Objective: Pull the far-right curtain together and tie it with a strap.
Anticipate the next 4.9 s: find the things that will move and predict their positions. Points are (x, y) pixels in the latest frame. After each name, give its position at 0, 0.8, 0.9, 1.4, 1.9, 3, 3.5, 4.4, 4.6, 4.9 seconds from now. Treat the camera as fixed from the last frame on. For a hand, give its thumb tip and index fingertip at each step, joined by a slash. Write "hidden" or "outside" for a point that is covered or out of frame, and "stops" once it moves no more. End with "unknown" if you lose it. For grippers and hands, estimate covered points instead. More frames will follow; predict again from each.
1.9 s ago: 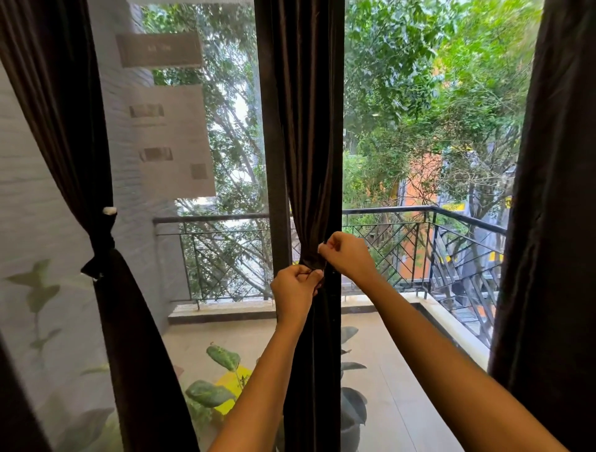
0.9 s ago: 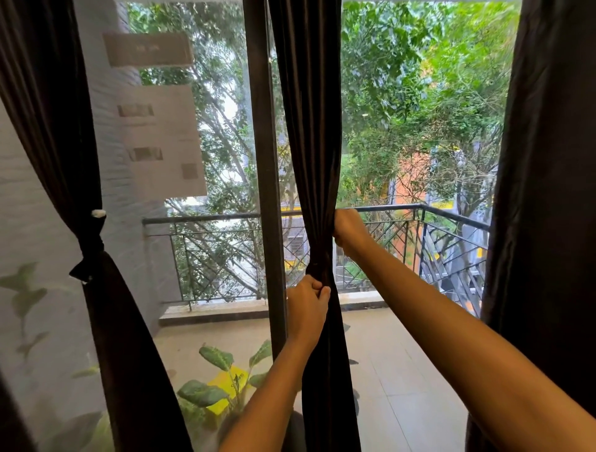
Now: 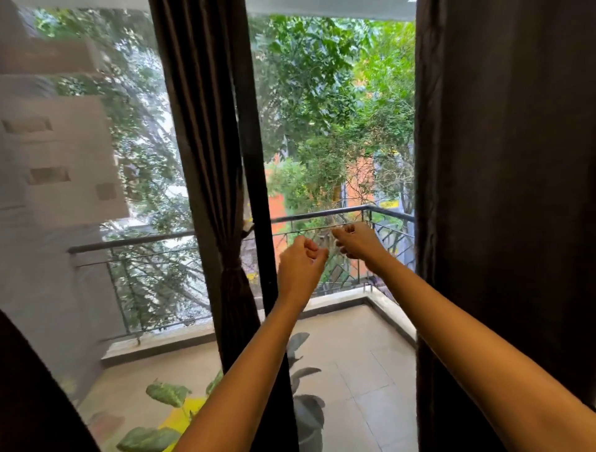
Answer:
dark brown curtain: (508, 214) (508, 214) (508, 214) (508, 214) (574, 77) (558, 70) (547, 81) (474, 72) (470, 81) (471, 105)
left hand: (325, 247)/(316, 252) (458, 190)/(442, 185) (460, 177)/(442, 170) (474, 107)/(452, 98) (522, 40)/(489, 32) outside (476, 3)/outside outside (425, 15)/(420, 8) (435, 45)/(435, 44)
right hand: (333, 229)/(337, 243) (501, 190)/(509, 195) (503, 182)/(511, 186) (491, 122)/(500, 120) (496, 85)/(498, 71) outside (521, 1)/outside outside (438, 6)/(454, 2) (443, 44)/outside

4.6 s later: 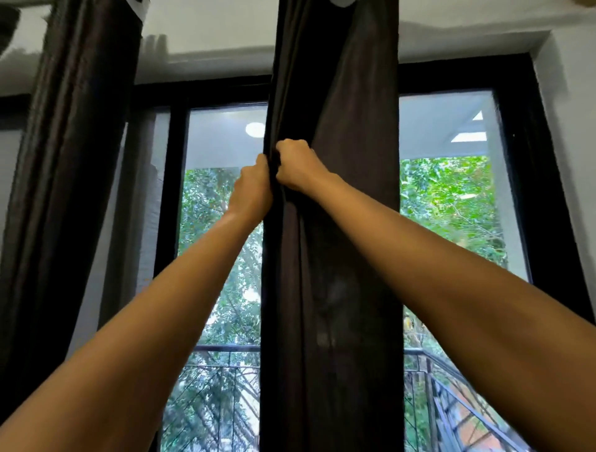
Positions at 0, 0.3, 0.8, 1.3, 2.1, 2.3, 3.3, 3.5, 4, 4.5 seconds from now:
dark brown curtain: (333, 242) (352, 274) (332, 300) (335, 334) (367, 399) (369, 394) (380, 435) (380, 441) (384, 450) outside
left hand: (268, 178)/(265, 171) (289, 204)/(289, 202) (302, 268)/(302, 250) (301, 333)/(297, 319) (318, 450)/(316, 434) outside outside outside outside outside
right hand: (282, 169)/(285, 165) (307, 201)/(314, 153) (334, 275)/(339, 220) (328, 362)/(330, 320) outside outside outside outside outside outside

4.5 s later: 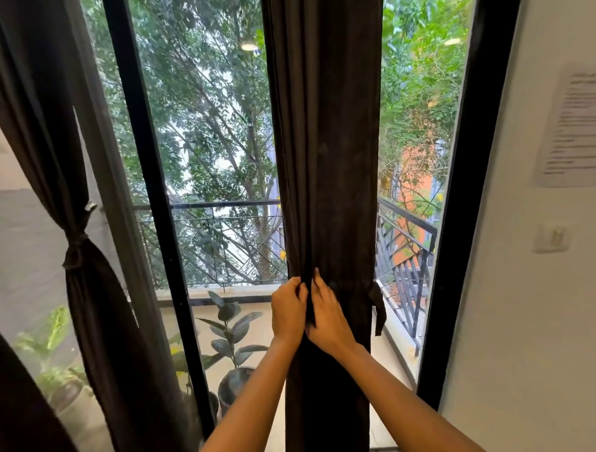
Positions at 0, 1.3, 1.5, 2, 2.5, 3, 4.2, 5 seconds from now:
dark brown curtain: (331, 224) (324, 233) (310, 234) (303, 234) (306, 231) (307, 231) (305, 226) (304, 235)
dark curtain strap: (378, 308) (365, 297) (329, 317) (317, 315) (315, 309) (304, 298) (306, 297) (303, 301)
left hand: (301, 284)/(307, 293) (300, 297)/(300, 305) (307, 298)/(311, 298) (294, 299)/(302, 295) (292, 299)/(301, 286) (299, 308)/(301, 290) (293, 295)/(297, 286) (293, 296)/(295, 278)
right hand: (304, 314)/(309, 274) (356, 300)/(350, 292) (323, 306)/(317, 293) (313, 304)/(306, 292) (312, 304)/(305, 290) (298, 300)/(304, 294) (302, 298)/(303, 287) (304, 298)/(301, 294)

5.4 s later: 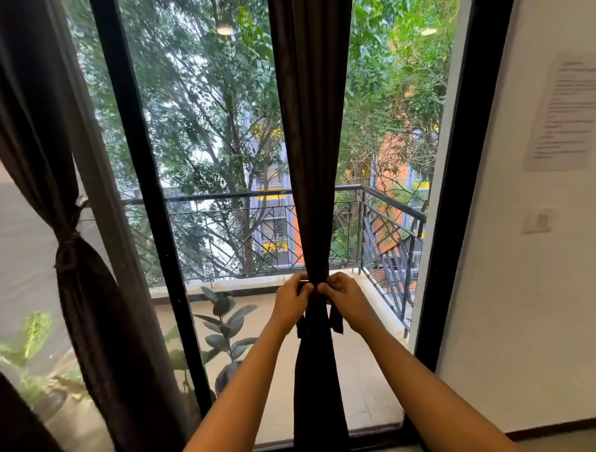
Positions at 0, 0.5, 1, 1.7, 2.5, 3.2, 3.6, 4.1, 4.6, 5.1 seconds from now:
dark brown curtain: (315, 224) (316, 225) (316, 227) (318, 223) (317, 222) (321, 223) (313, 225) (309, 229) stops
left hand: (309, 285)/(314, 279) (309, 286)/(315, 279) (308, 286)/(312, 283) (317, 279)/(320, 275) (330, 301)/(340, 309) (330, 291)/(334, 289) (331, 296)/(332, 287) (316, 295)/(321, 298) (311, 288)/(312, 298) (307, 294)/(307, 297)
right hand: (319, 287)/(323, 285) (321, 288)/(317, 286) (321, 290)/(318, 279) (326, 289)/(325, 276) (323, 279)/(334, 287) (324, 277)/(341, 295) (329, 269)/(341, 283) (321, 311)/(319, 308) (318, 281)/(309, 293) (302, 276)/(302, 288)

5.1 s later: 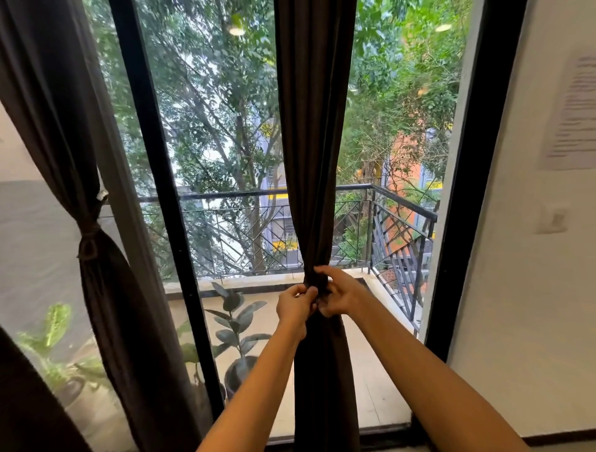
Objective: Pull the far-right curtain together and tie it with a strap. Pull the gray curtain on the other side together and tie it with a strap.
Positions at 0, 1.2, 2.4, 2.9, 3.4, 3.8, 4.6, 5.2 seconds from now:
dark brown curtain: (314, 228) (323, 223) (317, 202) hidden hidden hidden hidden hidden
dark curtain strap: (316, 283) (325, 276) (328, 249) hidden hidden hidden hidden hidden
left hand: (315, 290)/(314, 292) (326, 309)/(325, 311) (490, 300)/(489, 296) outside outside outside outside outside
right hand: (310, 272)/(310, 283) (334, 255)/(334, 254) (514, 301)/(524, 311) outside outside outside outside outside

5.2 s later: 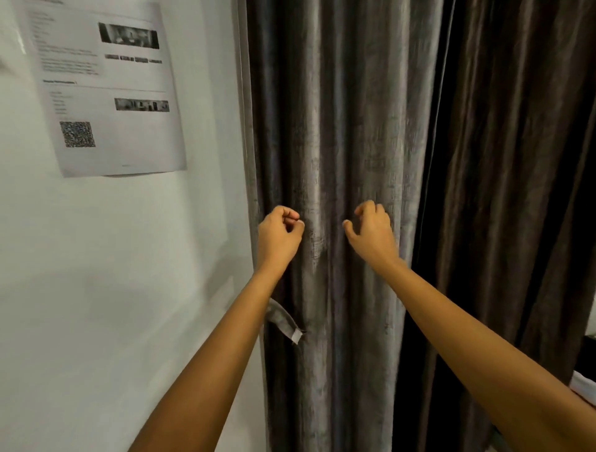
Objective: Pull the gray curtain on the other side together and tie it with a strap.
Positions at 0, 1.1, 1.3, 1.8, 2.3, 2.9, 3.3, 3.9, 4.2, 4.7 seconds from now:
gray curtain: (333, 224) (333, 224) (356, 83) (339, 58) (362, 54) (338, 36) (318, 40) (331, 76) (312, 94) (300, 132)
left hand: (300, 221)/(298, 218) outside outside outside outside outside outside (256, 10)/(275, 18) (231, 21)/(241, 31) (246, 118)/(254, 124)
right hand: (347, 220)/(357, 214) (393, 5)/outside outside outside outside outside outside (348, 18)/outside (358, 44)/outside (355, 100)/(358, 62)

